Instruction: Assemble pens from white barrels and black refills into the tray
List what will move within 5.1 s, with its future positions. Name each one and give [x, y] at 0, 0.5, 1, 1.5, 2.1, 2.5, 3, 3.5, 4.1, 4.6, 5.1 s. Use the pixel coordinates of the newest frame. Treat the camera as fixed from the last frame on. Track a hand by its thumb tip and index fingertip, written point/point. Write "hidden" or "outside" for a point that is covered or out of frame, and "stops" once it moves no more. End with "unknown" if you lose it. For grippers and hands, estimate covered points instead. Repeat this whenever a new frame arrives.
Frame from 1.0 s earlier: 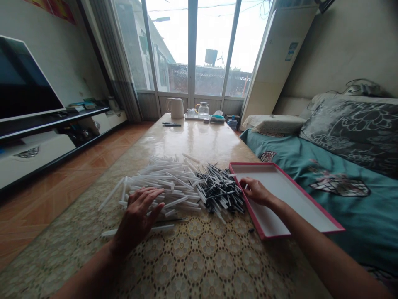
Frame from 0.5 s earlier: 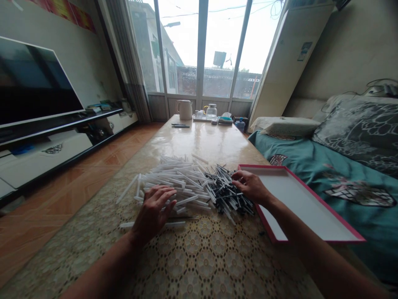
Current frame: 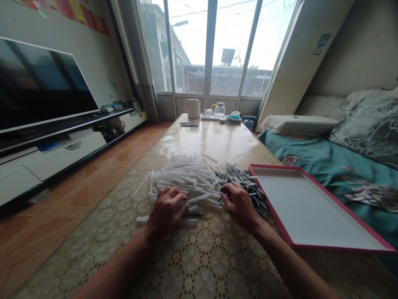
white pen barrel: hidden [188, 192] [167, 178] [187, 195] [184, 189] [188, 191] [197, 195] [192, 193] [193, 193] stops
black pen refill: hidden hidden hidden [230, 191] [211, 194] [209, 194] hidden hidden hidden hidden hidden
small black pen tip: hidden hidden hidden hidden hidden hidden hidden hidden [229, 193] [216, 198] [217, 198]
left hand: [186, 204]/[187, 201] [183, 196]/[186, 193] [183, 186]/[179, 181] [189, 188]/[188, 194] [188, 184]/[183, 189] [191, 186]/[185, 189] [202, 193]/[199, 195] [190, 195]/[191, 190] [197, 190]/[193, 191] [197, 191]/[194, 192] [200, 192]/[196, 192]
right hand: [222, 194]/[220, 195] [241, 196]/[236, 196] [236, 197]/[232, 197] [237, 193]/[233, 197] [223, 195]/[219, 199] [221, 199]/[214, 202] [222, 199]/[218, 193] [239, 193]/[237, 190] [229, 191]/[230, 192] [218, 202]/[216, 200] [218, 201]/[216, 201]

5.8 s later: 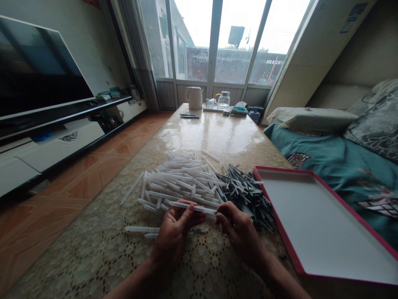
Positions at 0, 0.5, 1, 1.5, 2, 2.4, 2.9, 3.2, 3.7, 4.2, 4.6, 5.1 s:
white pen barrel: [193, 208] [194, 208] [193, 208] [193, 208] [194, 209] [194, 209] [201, 207] [220, 195] [221, 193] [213, 205] [207, 212] [201, 217]
clear pen cap: hidden hidden hidden hidden hidden hidden hidden hidden hidden [185, 200] [189, 208] hidden
left hand: [197, 207]/[194, 206] [198, 207]/[196, 206] [197, 206]/[195, 205] [197, 207]/[194, 206] [197, 208]/[196, 207] [197, 208]/[197, 208] [203, 213]/[199, 202] [202, 227]/[213, 220] [195, 190]/[201, 191] [190, 203]/[191, 195] [191, 207]/[195, 206] [192, 208]/[192, 212]
right hand: [219, 215]/[219, 220] [220, 215]/[220, 227] [219, 216]/[217, 214] [219, 217]/[216, 216] [220, 217]/[219, 224] [220, 216]/[220, 226] [218, 218]/[213, 218] [228, 209]/[223, 203] [230, 209]/[225, 203] [224, 215]/[220, 215] [219, 220]/[218, 222] [213, 223]/[215, 230]

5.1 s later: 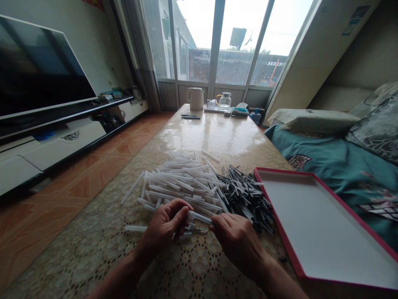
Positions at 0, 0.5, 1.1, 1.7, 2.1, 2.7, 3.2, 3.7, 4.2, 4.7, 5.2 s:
pink-rimmed tray: [318, 223] [318, 223] [318, 223] [318, 223] [323, 221] [298, 192] [289, 186] stops
white pen barrel: [200, 218] [202, 221] [270, 175] [329, 265] hidden hidden hidden hidden hidden hidden hidden
left hand: [191, 208]/[192, 212] [194, 212]/[194, 215] [184, 203]/[182, 189] [185, 204]/[184, 190] [186, 204]/[185, 191] [186, 204]/[184, 190] [177, 196]/[175, 187] [183, 204]/[184, 203] [193, 212]/[192, 213] [184, 202]/[187, 207] [178, 199]/[180, 202]
right hand: [213, 224]/[214, 231] [212, 226]/[214, 240] [275, 187]/[268, 183] [325, 270]/[311, 255] [343, 292]/[310, 265] [300, 236]/[285, 225] [292, 223]/[277, 216] [217, 219]/[211, 221] [224, 213]/[225, 218] [234, 191]/[232, 192] [239, 189]/[239, 191]

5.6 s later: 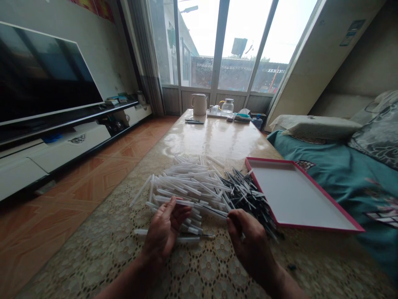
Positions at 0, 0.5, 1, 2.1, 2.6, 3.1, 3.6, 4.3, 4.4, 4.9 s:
white pen barrel: [176, 202] [180, 203] [190, 206] [195, 213] [195, 214] stops
small black pen tip: hidden hidden [245, 204] [221, 220] [220, 220] [221, 218] [221, 218] [221, 220] [221, 220] hidden
left hand: [176, 201]/[178, 201] [185, 201]/[187, 202] [186, 206]/[189, 203] [202, 214]/[201, 211] [203, 213]/[202, 212] stops
right hand: [230, 221]/[227, 223] [227, 225]/[223, 226] [246, 208]/[244, 210] [222, 225]/[223, 222] [221, 224]/[222, 222] [220, 222]/[222, 220] [223, 220]/[221, 219] [222, 221]/[221, 228] [222, 222]/[220, 223] [225, 220]/[223, 230]

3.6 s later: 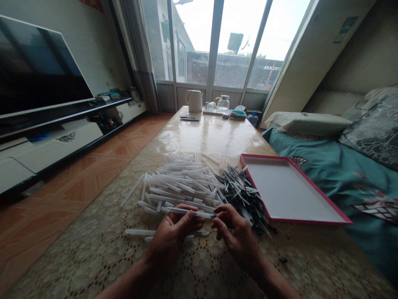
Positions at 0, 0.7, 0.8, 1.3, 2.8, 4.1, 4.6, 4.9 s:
white pen barrel: [188, 213] [190, 213] [190, 213] [190, 214] [249, 181] [298, 214] [292, 219] [280, 196]
left hand: [197, 212]/[196, 211] [197, 213]/[197, 211] [197, 212]/[197, 211] [197, 213]/[197, 211] [197, 212]/[196, 207] [194, 213]/[195, 212] [182, 226]/[186, 228] [179, 228]/[186, 228]
right hand: [216, 218]/[214, 216] [215, 219]/[214, 225] [215, 219]/[213, 220] [218, 217]/[216, 227] [265, 194]/[258, 188] [282, 213]/[288, 219] [286, 219]/[286, 221] [281, 202]/[279, 198]

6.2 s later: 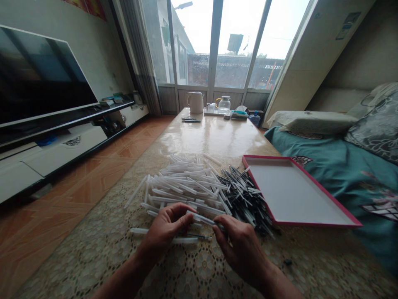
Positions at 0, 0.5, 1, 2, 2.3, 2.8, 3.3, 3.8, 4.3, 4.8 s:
white pen barrel: [204, 219] [205, 222] [206, 229] [287, 209] [288, 217] [291, 218] [294, 218] stops
white pen barrel: [183, 241] [183, 241] [183, 241] [183, 241] [183, 241] [183, 241] [183, 241] [185, 226] [195, 217] [198, 218]
black pen refill: [196, 237] [196, 237] [196, 237] [196, 237] [196, 237] [196, 237] [196, 236] [221, 223] [231, 205] [240, 209]
left hand: [195, 215]/[196, 214] [199, 216]/[198, 219] [199, 222]/[199, 225] [193, 209]/[194, 207] [194, 210]/[194, 208] [187, 205]/[188, 204] [192, 232]/[187, 236] [183, 227]/[187, 231] [196, 220]/[201, 217] [196, 221]/[202, 218]
right hand: [216, 229]/[212, 230] [216, 229]/[216, 238] [212, 231]/[214, 250] [293, 211]/[291, 212] [289, 215]/[288, 217] [263, 205]/[261, 209] [210, 237]/[203, 238] [222, 223]/[220, 228] [222, 211]/[222, 210] [214, 216]/[215, 215]

